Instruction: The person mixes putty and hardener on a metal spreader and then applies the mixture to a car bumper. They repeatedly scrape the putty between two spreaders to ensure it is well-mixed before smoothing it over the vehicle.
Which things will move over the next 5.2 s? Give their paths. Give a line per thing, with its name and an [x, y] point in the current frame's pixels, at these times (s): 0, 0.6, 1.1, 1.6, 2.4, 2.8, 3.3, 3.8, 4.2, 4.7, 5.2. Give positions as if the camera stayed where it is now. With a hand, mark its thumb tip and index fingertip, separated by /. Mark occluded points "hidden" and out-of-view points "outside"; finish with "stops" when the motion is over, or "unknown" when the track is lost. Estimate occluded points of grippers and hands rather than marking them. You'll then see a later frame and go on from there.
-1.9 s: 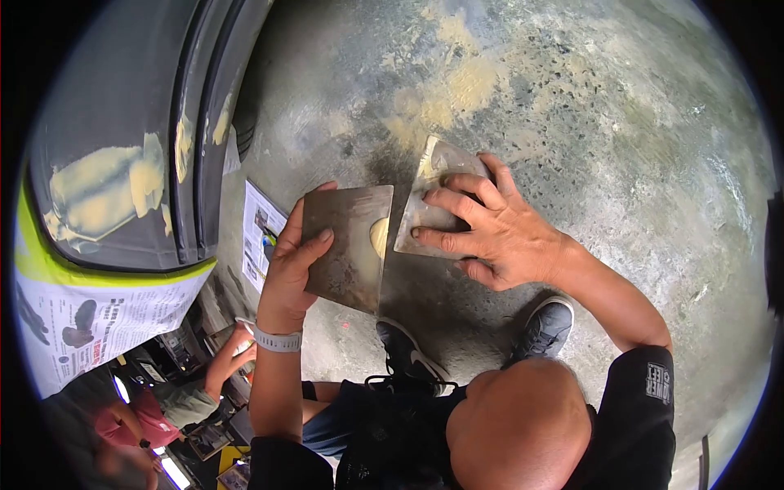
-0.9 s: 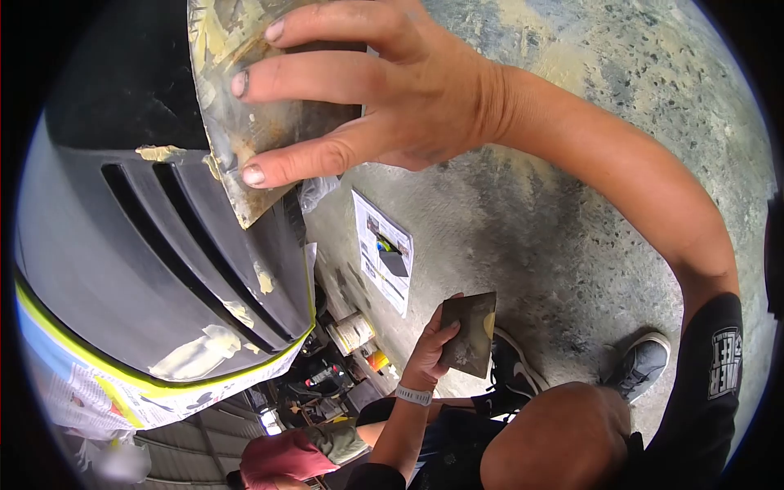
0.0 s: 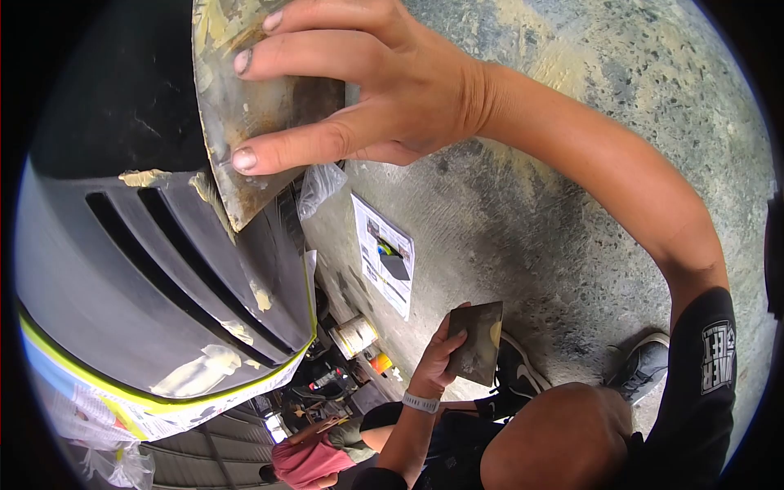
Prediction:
putty-smeared metal spreader: [263, 96] [268, 82] [278, 76] [251, 92] [296, 110] [269, 124] [310, 105] [332, 190] [299, 178] [303, 193] [470, 286]
right hand: [302, 117]/[261, 162] [303, 110]/[261, 151] [306, 115]/[263, 156] [276, 118]/[230, 160] [330, 180]/[278, 194] [295, 204]/[245, 209] [334, 195]/[279, 156] [368, 269]/[302, 248] [327, 261]/[259, 202] [323, 270]/[266, 206] [480, 332]/[447, 303]

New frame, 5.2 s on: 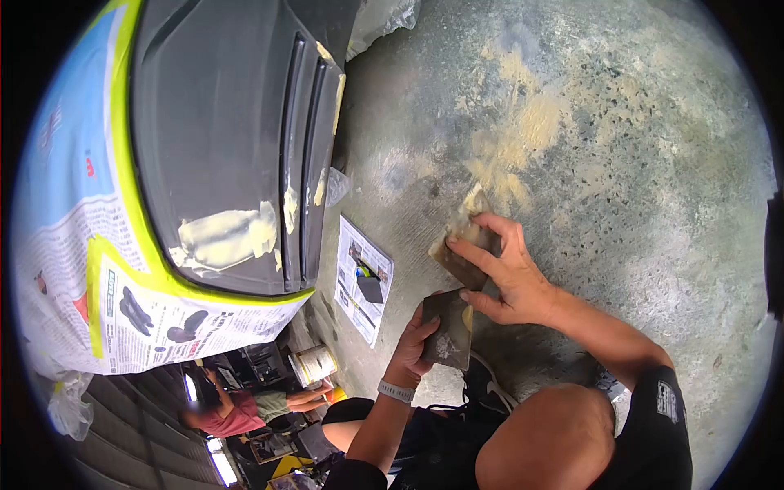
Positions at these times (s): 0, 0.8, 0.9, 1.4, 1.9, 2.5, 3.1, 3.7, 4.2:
dark metal spreader with putty blob: [447, 330] [426, 359] [424, 363] [404, 326] [427, 332] [431, 330] stops
putty-smeared metal spreader: [467, 239] [463, 367] [473, 363] [564, 305] [544, 326] [554, 290] stops
left hand: [438, 317]/[441, 290] [415, 352]/[417, 319] [410, 356]/[412, 322] [404, 320]/[409, 291] [427, 324]/[433, 303] [432, 323]/[439, 298] stops
right hand: [469, 290]/[451, 243] [466, 394]/[445, 366] [477, 393]/[452, 369] [567, 361]/[566, 323] [542, 360]/[541, 332] [539, 352]/[544, 327] stops

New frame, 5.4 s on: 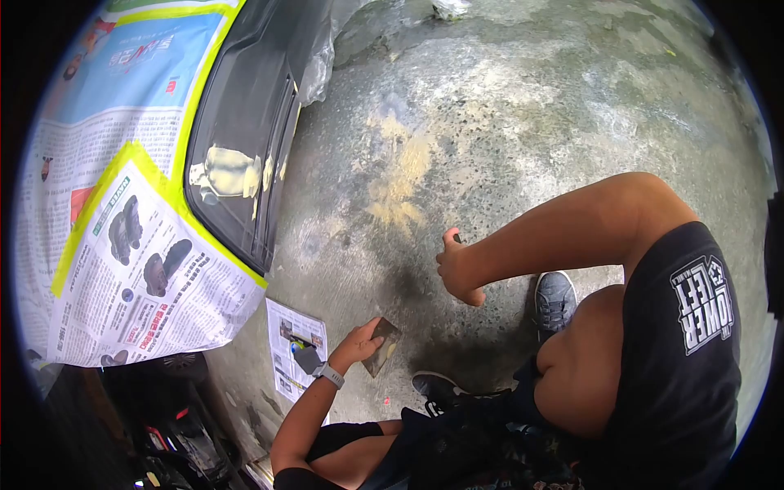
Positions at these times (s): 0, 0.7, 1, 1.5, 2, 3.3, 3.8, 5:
dark metal spreader with putty blob: [381, 347] [381, 345] [380, 346] [379, 346] [379, 345] [371, 312] [374, 295] [351, 317]
putty-smeared metal spreader: [457, 240] [460, 239] [462, 240] [463, 239] [467, 239] [441, 262] [432, 249] [363, 191]
left hand: [380, 336]/[380, 316] [381, 336]/[380, 314] [380, 335]/[380, 314] [380, 335]/[379, 315] [379, 335]/[378, 314] [368, 300]/[364, 290] [365, 284]/[360, 274] [343, 308]/[334, 298]
right hand: [482, 291]/[466, 280] [484, 291]/[470, 279] [483, 291]/[475, 278] [485, 292]/[480, 279] [487, 291]/[481, 278] [451, 275]/[429, 261] [444, 272]/[424, 249] [372, 232]/[361, 202]

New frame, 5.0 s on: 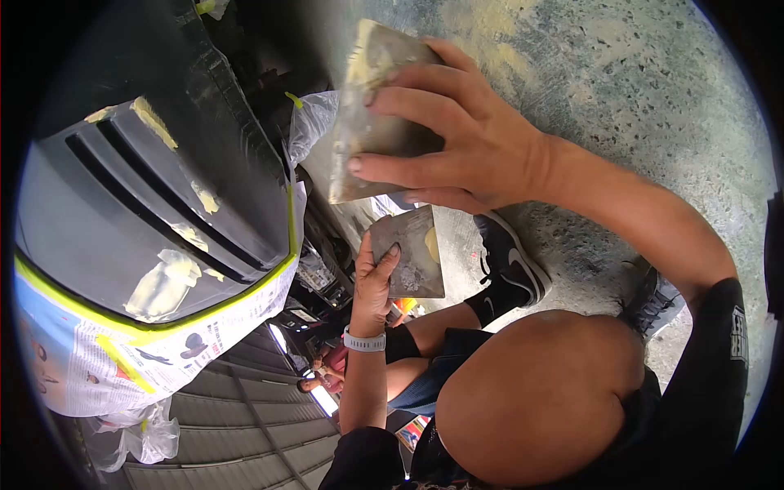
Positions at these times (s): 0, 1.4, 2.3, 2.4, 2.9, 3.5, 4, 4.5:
dark metal spreader with putty blob: [409, 254] [446, 267] [450, 273] stops
putty-smeared metal spreader: [386, 113] [219, 105] [215, 110] [217, 109] [236, 107] [253, 111] [225, 106] [237, 106]
left hand: [398, 247]/[391, 221] [440, 258]/[436, 235] [442, 263]/[441, 243] [443, 262]/[442, 243] [444, 262]/[443, 241] stops
right hand: [418, 183]/[371, 174] [246, 131]/[245, 151] [232, 131]/[231, 154] [233, 130]/[235, 153] [260, 140]/[245, 153] [288, 147]/[260, 163] [219, 160]/[207, 156] [282, 137]/[253, 156]

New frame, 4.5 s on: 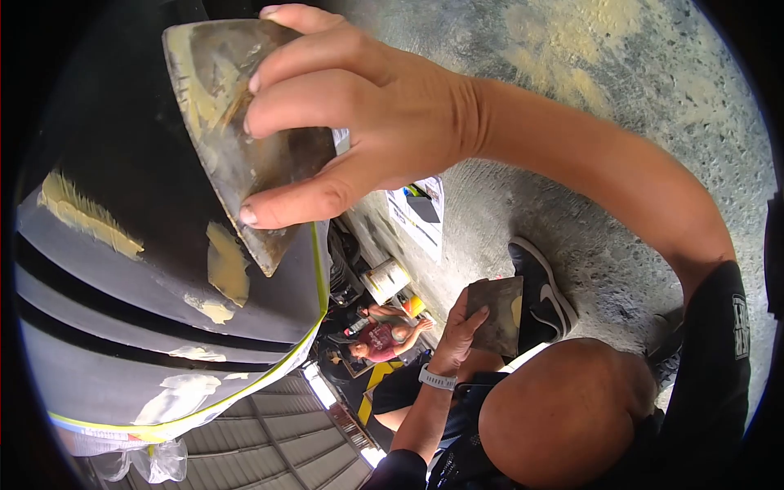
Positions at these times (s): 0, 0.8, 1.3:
right hand: [317, 178]/[280, 228] [292, 171]/[261, 217] [267, 176]/[259, 207]

